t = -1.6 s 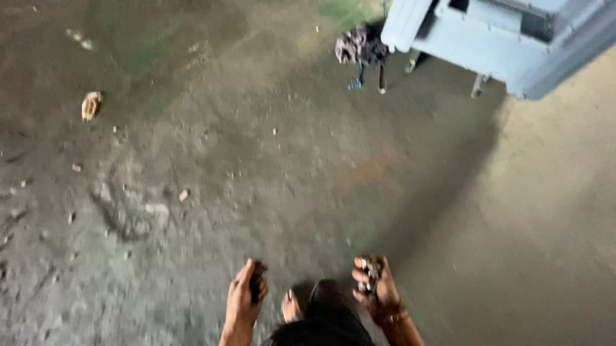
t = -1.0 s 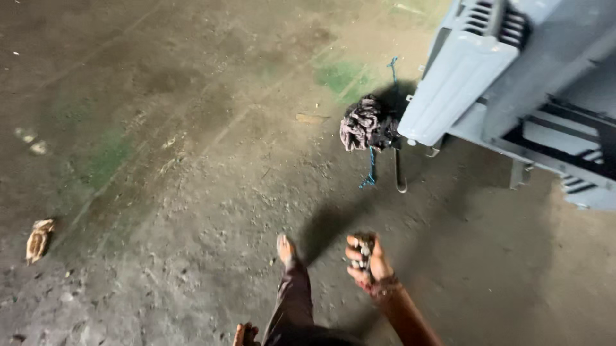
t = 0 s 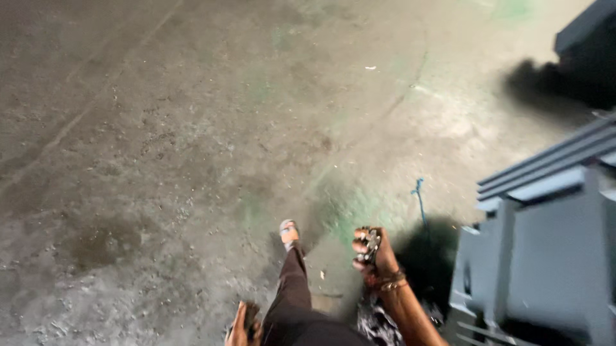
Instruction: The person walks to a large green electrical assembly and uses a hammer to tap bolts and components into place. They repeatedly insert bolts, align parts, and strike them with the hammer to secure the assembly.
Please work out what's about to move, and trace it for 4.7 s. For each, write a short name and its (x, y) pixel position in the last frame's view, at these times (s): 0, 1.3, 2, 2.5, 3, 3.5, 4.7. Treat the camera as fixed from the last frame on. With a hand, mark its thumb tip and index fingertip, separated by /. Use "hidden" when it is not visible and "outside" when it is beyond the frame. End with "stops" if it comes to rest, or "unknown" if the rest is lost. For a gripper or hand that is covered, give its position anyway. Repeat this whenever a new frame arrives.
bunch of steel bolts: (370, 246) (254, 12) (257, 6) outside outside outside outside
bunch of metal washers: (251, 318) (97, 6) (100, 119) outside outside outside hidden
left hand: (244, 296)/(255, 295) (162, 90)/(171, 100) (178, 188)/(194, 189) (72, 60)/(92, 72) (64, 10)/(82, 25) outside outside
right hand: (376, 227)/(361, 234) (312, 88)/(299, 98) (310, 60)/(298, 74) outside outside outside outside/(153, 6)

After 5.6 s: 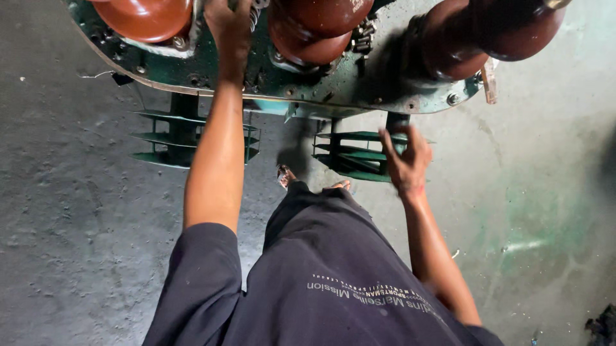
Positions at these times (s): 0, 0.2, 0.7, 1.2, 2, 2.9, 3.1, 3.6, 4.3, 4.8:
wooden-handled hammer: (489, 77) (489, 77) (489, 77) (489, 77) (489, 77) (489, 77) (489, 77) (489, 77) (471, 43) (544, 55)
steel hex bolt: (397, 131) (398, 126) (400, 115) (389, 136) (391, 121) (386, 85) (388, 82) (391, 82) (388, 94) (390, 96)
right hand: (382, 131)/(392, 130) (359, 71)/(381, 65) (390, 120)/(393, 117) (389, 142)/(391, 129) (392, 132)/(399, 112) (386, 95)/(392, 80) (387, 91)/(395, 75) (414, 99)/(428, 82) (471, 55)/(476, 50) (522, 85)/(526, 94)

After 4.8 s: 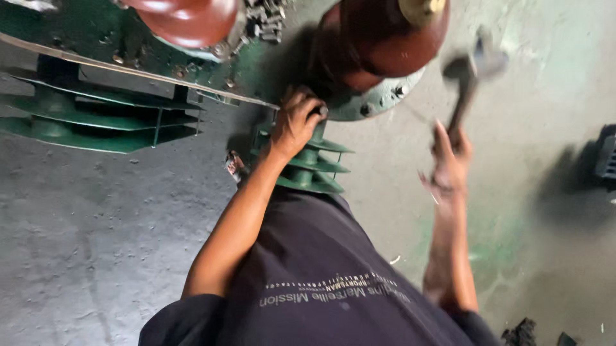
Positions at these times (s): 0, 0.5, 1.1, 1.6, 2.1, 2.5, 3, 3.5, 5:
wooden-handled hammer: (465, 98) (359, 134) (353, 134) (358, 133) (339, 123) (353, 122) (357, 132) (357, 118) (379, 123)
steel hex bolt: (322, 111) (267, 111) (275, 114) (292, 102) (287, 104) (284, 106) (294, 103) (300, 102) (256, 114)
left hand: (321, 113)/(320, 105) (319, 107)/(315, 101) (322, 107)/(322, 102) (332, 98)/(332, 89) (333, 99)/(332, 90) (333, 94)/(333, 88) (336, 98)/(335, 89) (337, 98)/(339, 90) (286, 135)/(289, 129)
right hand: (440, 123)/(443, 132) (372, 137)/(354, 156) (363, 127)/(357, 156) (362, 125)/(352, 154) (359, 123)/(350, 148) (360, 119)/(353, 146) (362, 121)/(354, 145) (363, 114)/(354, 142) (382, 124)/(366, 132)

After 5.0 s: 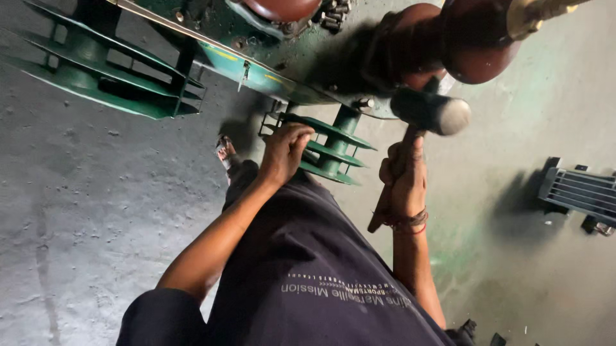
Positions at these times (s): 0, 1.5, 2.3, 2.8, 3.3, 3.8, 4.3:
wooden-handled hammer: (414, 142) (415, 147) (415, 147) (428, 160) (413, 167) (410, 148) (405, 113)
left hand: (309, 137)/(312, 131) (382, 189)/(376, 190) (396, 184)/(393, 172) (393, 165)/(386, 171) (364, 91)/(334, 91) (350, 76)/(331, 74) (357, 81)/(342, 92)
right hand: (413, 143)/(394, 148) (425, 156)/(410, 143) (425, 143)/(411, 133) (436, 160)/(421, 152) (423, 167)/(405, 179) (416, 144)/(405, 164) (422, 112)/(398, 131)

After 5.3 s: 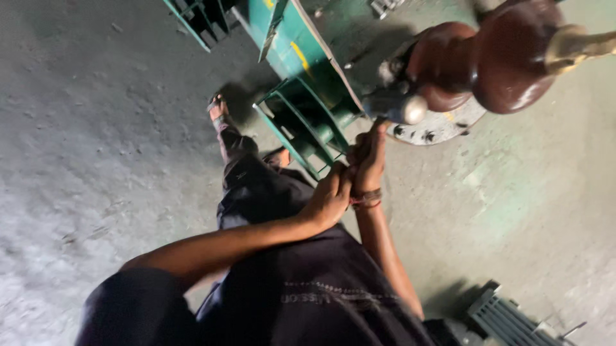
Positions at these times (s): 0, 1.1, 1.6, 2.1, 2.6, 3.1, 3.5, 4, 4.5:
wooden-handled hammer: (379, 130) (400, 141) (386, 127) (403, 154) (379, 140) (381, 145) (395, 164) (403, 229) (364, 285)
left hand: (351, 187)/(354, 173) (357, 180)/(358, 175) (356, 183)/(360, 167) (350, 188)/(353, 175) (347, 187)/(351, 178) (344, 191)/(347, 182) (349, 196)/(348, 194) (355, 131)/(363, 128) (360, 154)/(352, 162)
right hand: (391, 129)/(374, 140) (393, 128)/(379, 145) (388, 123)/(376, 134) (393, 133)/(376, 154) (387, 141)/(372, 160) (377, 148)/(366, 168) (389, 158)/(371, 170) (402, 230)/(388, 233) (367, 285)/(352, 292)

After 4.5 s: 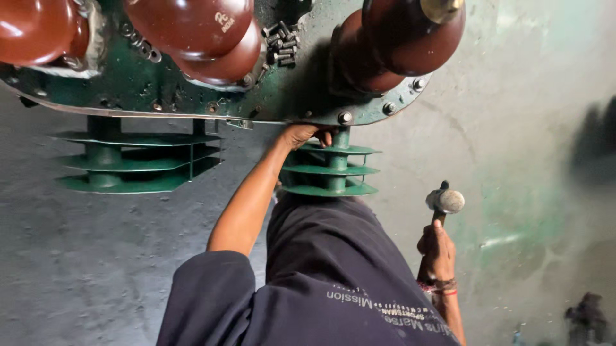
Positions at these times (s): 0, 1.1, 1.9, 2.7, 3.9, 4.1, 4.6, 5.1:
wooden-handled hammer: (438, 223) (425, 214) (421, 177) (436, 155) (392, 63) (366, 50) (326, 47) (317, 41)
left hand: (333, 120)/(337, 130) (304, 125)/(302, 124) (128, 42)/(111, 20) (169, 164)/(182, 157) (348, 76)/(358, 76) (335, 68)/(338, 63) (317, 59)/(313, 57) (305, 51)/(303, 50)
right hand: (441, 221)/(432, 238) (411, 217)/(414, 227) (406, 194)/(411, 192) (431, 148)/(427, 168) (383, 50)/(397, 77) (356, 42)/(375, 64) (312, 41)/(335, 52) (305, 37)/(331, 47)

